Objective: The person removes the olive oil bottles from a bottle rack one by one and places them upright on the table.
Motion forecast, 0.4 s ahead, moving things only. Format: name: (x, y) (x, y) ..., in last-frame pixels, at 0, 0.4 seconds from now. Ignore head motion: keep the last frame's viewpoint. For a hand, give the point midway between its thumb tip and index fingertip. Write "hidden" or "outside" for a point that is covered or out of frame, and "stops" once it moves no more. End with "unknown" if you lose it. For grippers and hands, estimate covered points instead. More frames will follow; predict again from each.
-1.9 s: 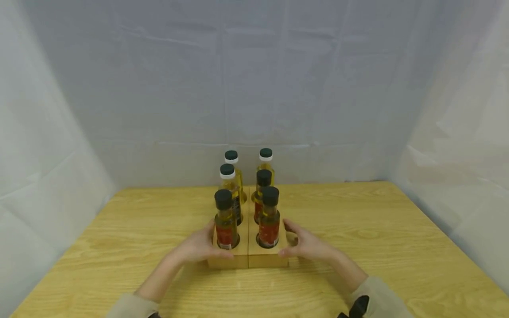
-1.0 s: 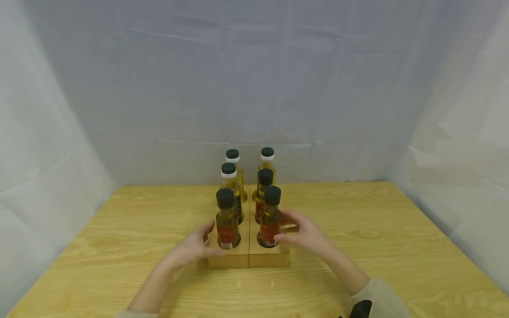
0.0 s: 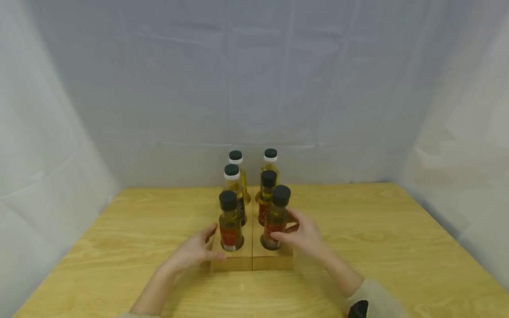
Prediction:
red-label olive oil bottle with black cap: (276, 221) (289, 205)
right hand: (267, 219) (280, 204)

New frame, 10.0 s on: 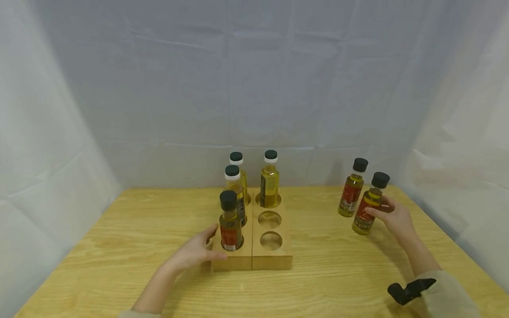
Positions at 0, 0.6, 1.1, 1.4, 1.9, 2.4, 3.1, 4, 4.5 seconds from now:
right hand: (360, 199) (360, 200) (366, 203) (369, 206) (353, 202) (324, 193) (294, 186) (268, 177) (260, 180)

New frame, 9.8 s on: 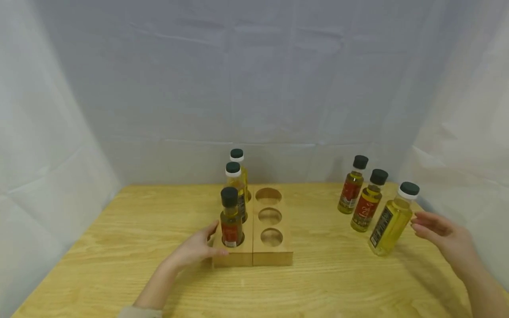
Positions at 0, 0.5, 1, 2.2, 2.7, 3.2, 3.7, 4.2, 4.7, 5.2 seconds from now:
red-label olive oil bottle with black cap: (231, 220) (231, 220) (231, 220) (231, 220) (231, 220) (231, 220) (234, 217) (251, 199) (277, 186) (303, 178)
right hand: (400, 217) (373, 213) (326, 205) (245, 206) (229, 217) (224, 219) (228, 213) (244, 195) (270, 180) (295, 172)

